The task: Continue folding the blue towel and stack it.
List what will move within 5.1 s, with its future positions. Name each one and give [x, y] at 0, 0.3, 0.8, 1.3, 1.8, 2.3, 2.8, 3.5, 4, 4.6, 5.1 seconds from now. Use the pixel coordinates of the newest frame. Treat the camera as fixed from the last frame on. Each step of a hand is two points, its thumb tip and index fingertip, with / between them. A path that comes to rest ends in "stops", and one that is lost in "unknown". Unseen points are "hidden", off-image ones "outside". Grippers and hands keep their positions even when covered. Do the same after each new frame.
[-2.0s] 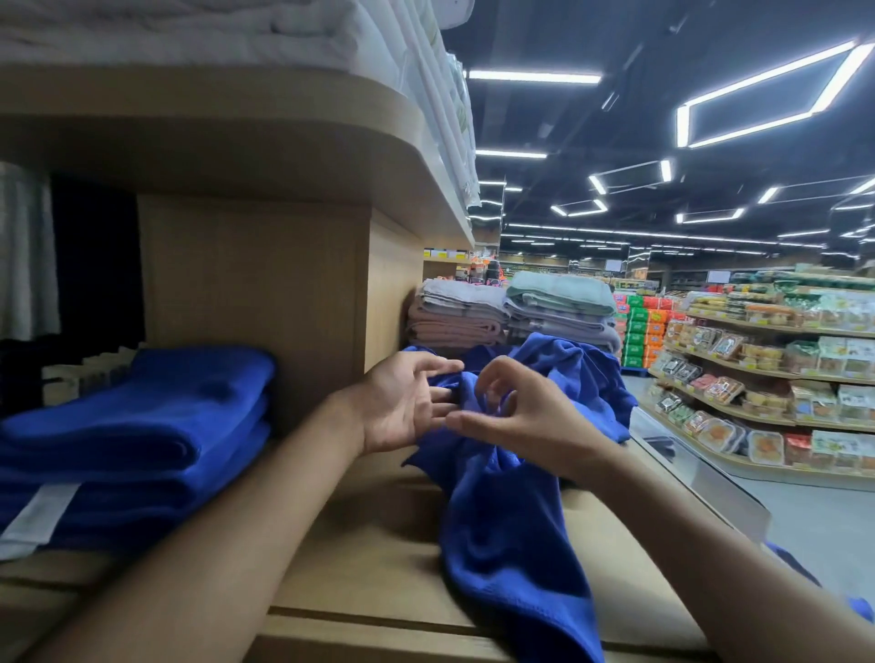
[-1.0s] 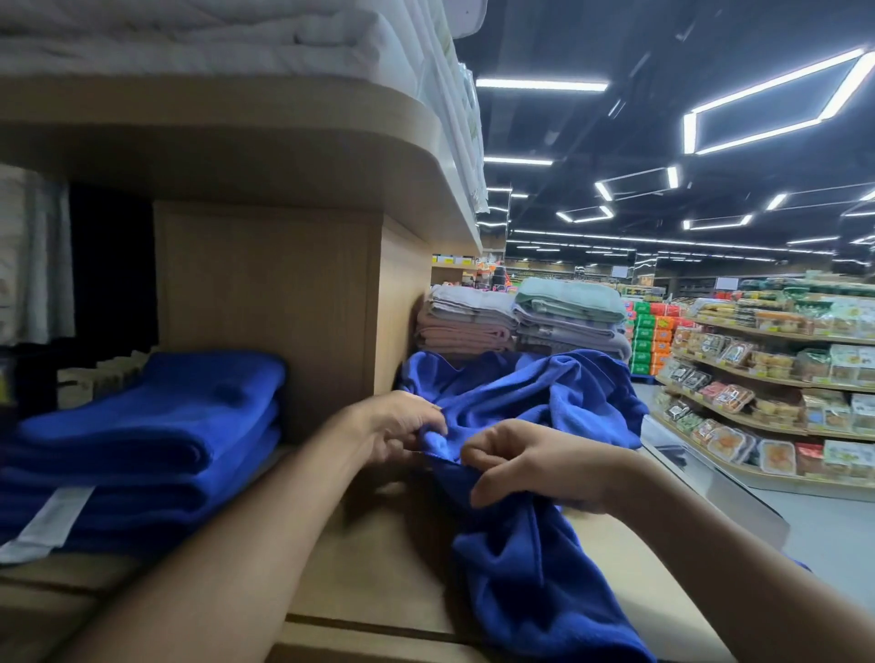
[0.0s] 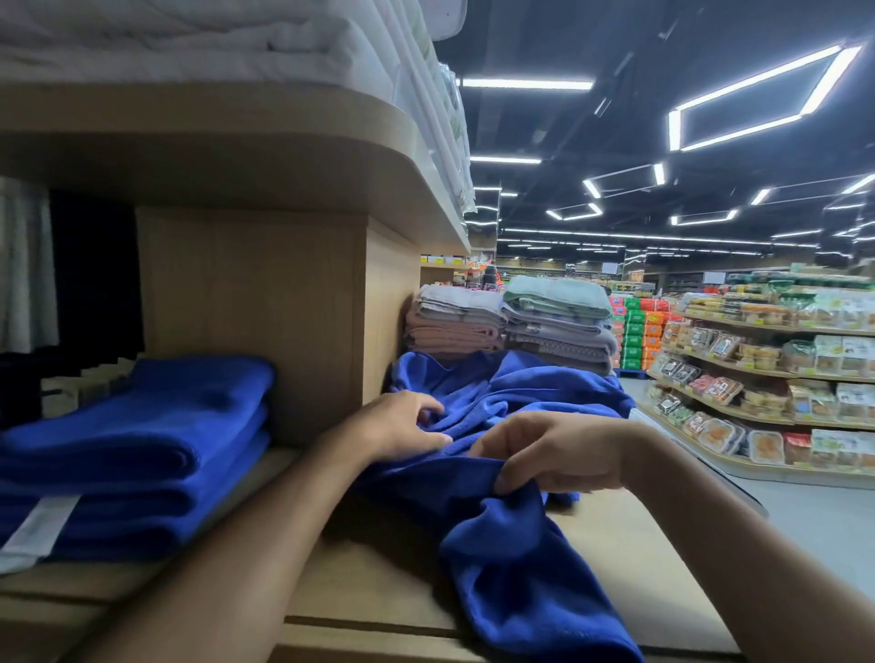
blue towel: [499, 517] [487, 498] [492, 507] [492, 486] [495, 507] [495, 507] [512, 498] [505, 492] [499, 491] [504, 452] [600, 388]
left hand: [453, 439]/[443, 420] [432, 366]/[426, 386] [421, 421]/[426, 425] [436, 450]/[433, 457] [454, 453]/[443, 464] [431, 377]/[437, 393] [458, 359]/[463, 357] [471, 364]/[489, 355] [482, 359]/[500, 359] [516, 266]/[534, 283] outside/[597, 16]
right hand: [493, 493]/[461, 489] [475, 483]/[468, 478] [492, 461]/[474, 446] [511, 431]/[475, 394] [539, 466]/[516, 475] [526, 476]/[499, 466] [506, 390]/[489, 367] [502, 369]/[484, 360] [499, 353]/[508, 364] [543, 346]/[532, 345] [718, 346]/[767, 386]

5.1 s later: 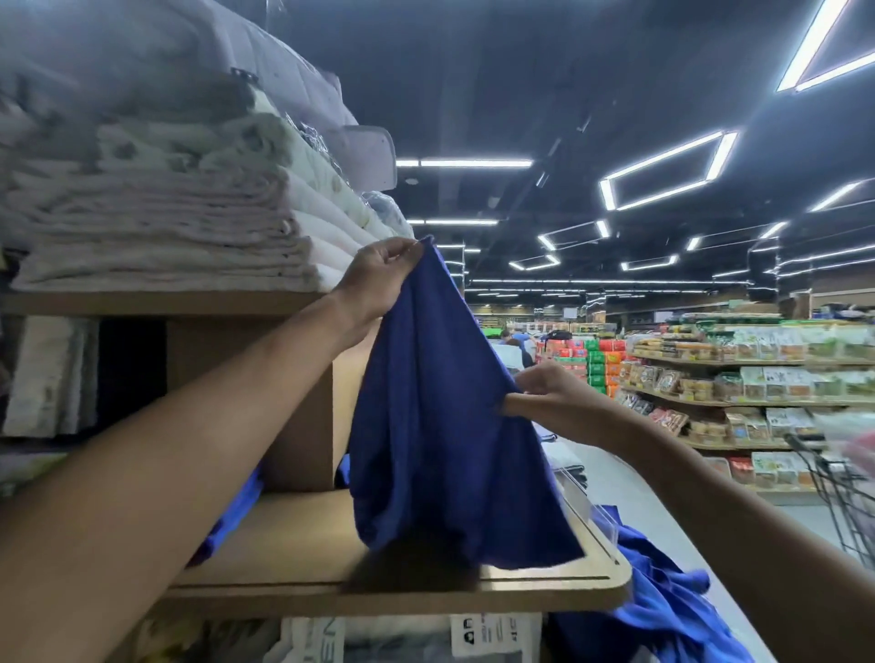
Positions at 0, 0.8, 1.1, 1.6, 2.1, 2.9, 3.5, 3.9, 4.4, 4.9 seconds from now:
blue towel: [444, 431] [403, 471] [394, 524] [406, 595] [414, 536] [430, 556] [413, 568] [404, 568] [409, 568] [418, 570]
left hand: [427, 241]/[433, 254] [286, 270]/[310, 284] [206, 325]/[237, 333] [279, 458]/[276, 481] [312, 406]/[307, 428] [249, 629]/[223, 617] [204, 657]/outside outside outside outside
right hand: [497, 406]/[521, 424] [603, 382]/[577, 375] [586, 349]/[540, 361] [514, 471]/[510, 473] [503, 418]/[506, 416] [496, 473]/[505, 491] [497, 474]/[505, 491] [497, 477]/[507, 494] [494, 477]/[504, 494] [491, 475]/[500, 491]

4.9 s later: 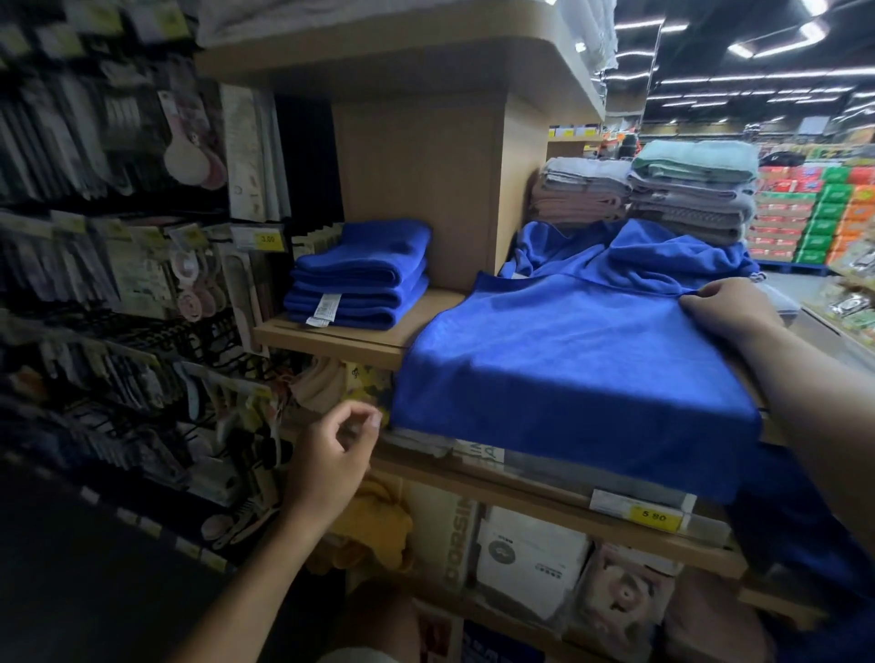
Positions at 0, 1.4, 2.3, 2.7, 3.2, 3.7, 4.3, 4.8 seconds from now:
blue towel: [574, 379] [591, 326] [587, 362] [577, 366] [610, 371] [616, 373] [634, 349] [571, 328]
left hand: [374, 416]/[378, 416] [493, 192]/[492, 199] [462, 312]/[497, 312] [549, 341]/[543, 319] [557, 339]/[551, 310] [597, 352]/[588, 325] [611, 341]/[594, 314] [487, 259]/[504, 271]
right hand: [684, 299]/[692, 318] [729, 202]/[727, 208] [715, 355]/[711, 363] [594, 346]/[615, 339] [695, 341]/[743, 365] [718, 352]/[727, 321] [741, 322]/[750, 308] [578, 204]/[569, 197]

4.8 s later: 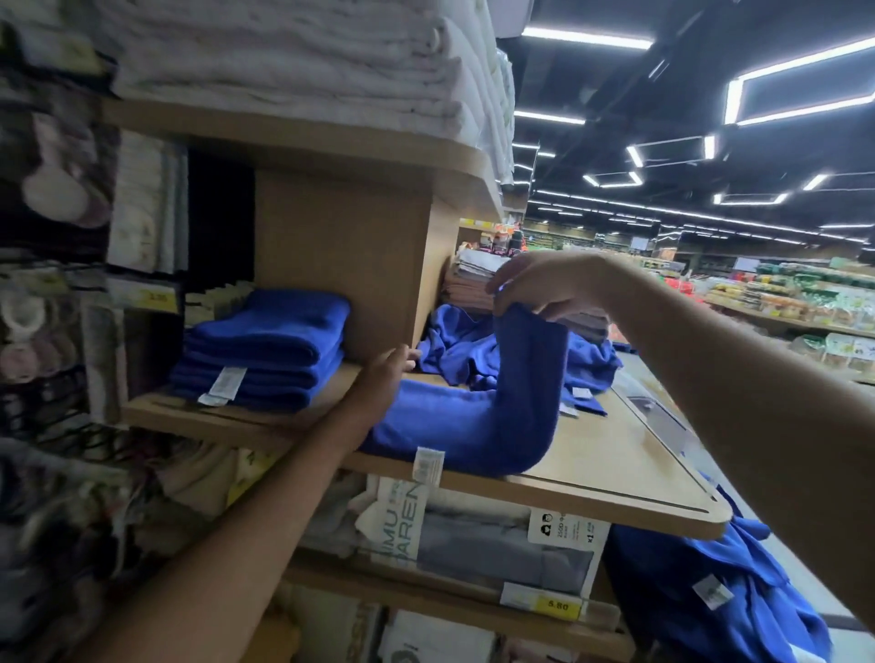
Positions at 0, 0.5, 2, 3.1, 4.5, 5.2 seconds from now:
blue towel: [485, 417] [442, 423] [427, 299] [284, 343] [274, 325] [274, 325]
blue towel: [574, 364] [574, 364] [574, 364] [574, 364] [548, 350] [544, 400]
left hand: [410, 344]/[424, 356] [395, 356]/[405, 355] [378, 311]/[381, 322] [303, 315]/[310, 308] [499, 352]/[499, 352] [513, 356]/[499, 367]
right hand: [496, 307]/[487, 299] [409, 362]/[398, 368] [459, 269]/[473, 255] [314, 326]/[318, 310] [489, 367]/[494, 349] [553, 364]/[568, 339]

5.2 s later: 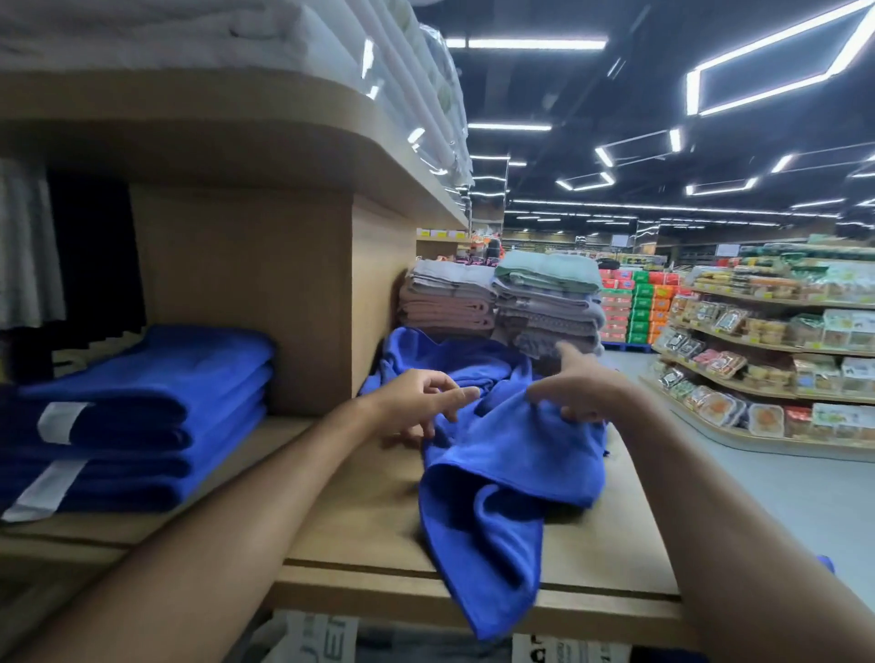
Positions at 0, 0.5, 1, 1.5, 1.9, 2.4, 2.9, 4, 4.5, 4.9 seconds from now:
blue towel: [509, 465] [512, 408] [470, 418] [482, 399] [452, 425] [457, 396] [431, 459] [466, 397] [450, 414] [449, 416]
left hand: [477, 388]/[463, 402] [455, 400]/[462, 395] [422, 387]/[415, 359] [414, 354]/[418, 363] [399, 356]/[408, 363] [393, 359]/[392, 364] [423, 390]/[396, 404] [415, 321]/[431, 327] [441, 330]/[449, 320] [438, 310]/[445, 347]
right hand: [532, 389]/[549, 355] [552, 289]/[561, 263] [499, 391]/[495, 384] [565, 303]/[578, 315] [465, 393]/[475, 396] [478, 333]/[480, 340] [472, 478]/[466, 475] [517, 333]/[496, 334] [454, 336]/[459, 350] [469, 322]/[468, 330]

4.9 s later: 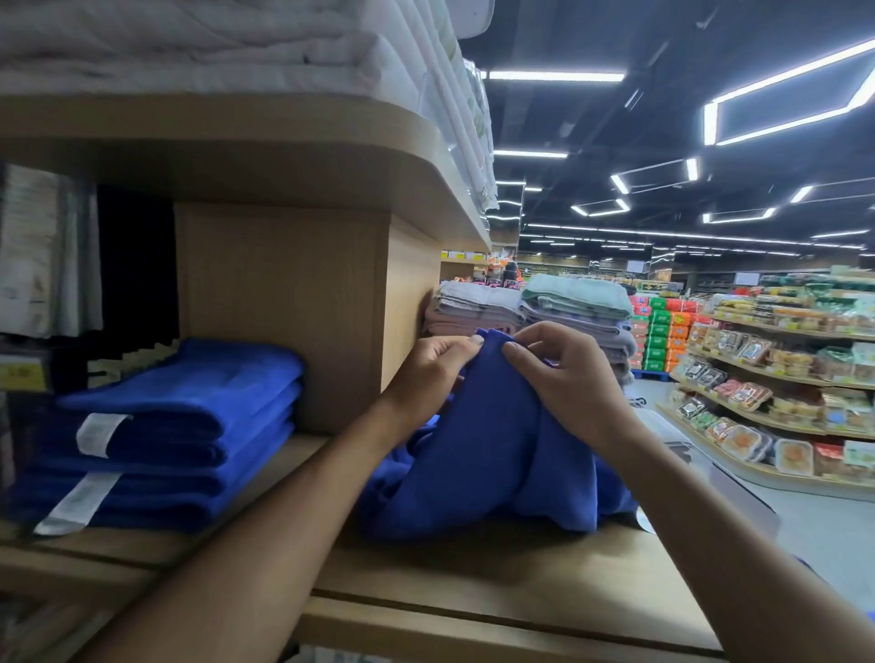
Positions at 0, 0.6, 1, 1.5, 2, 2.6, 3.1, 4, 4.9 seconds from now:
blue towel: [492, 444] [502, 413] [615, 375] [595, 361] [545, 388] outside [483, 626] [496, 489] [514, 616]
left hand: [475, 333]/[479, 371] [498, 272]/[494, 304] [707, 36]/[630, 85] outside outside [214, 308]/[222, 385] [326, 377]/[331, 402] [376, 318]/[372, 329] [266, 584]/[289, 610]
right hand: [507, 346]/[506, 354] [552, 369]/[572, 392] [673, 368]/[741, 397] [870, 483]/[842, 484] outside [777, 403]/[744, 399] [666, 443]/[663, 457] [617, 343]/[616, 347] [786, 623]/[788, 637]

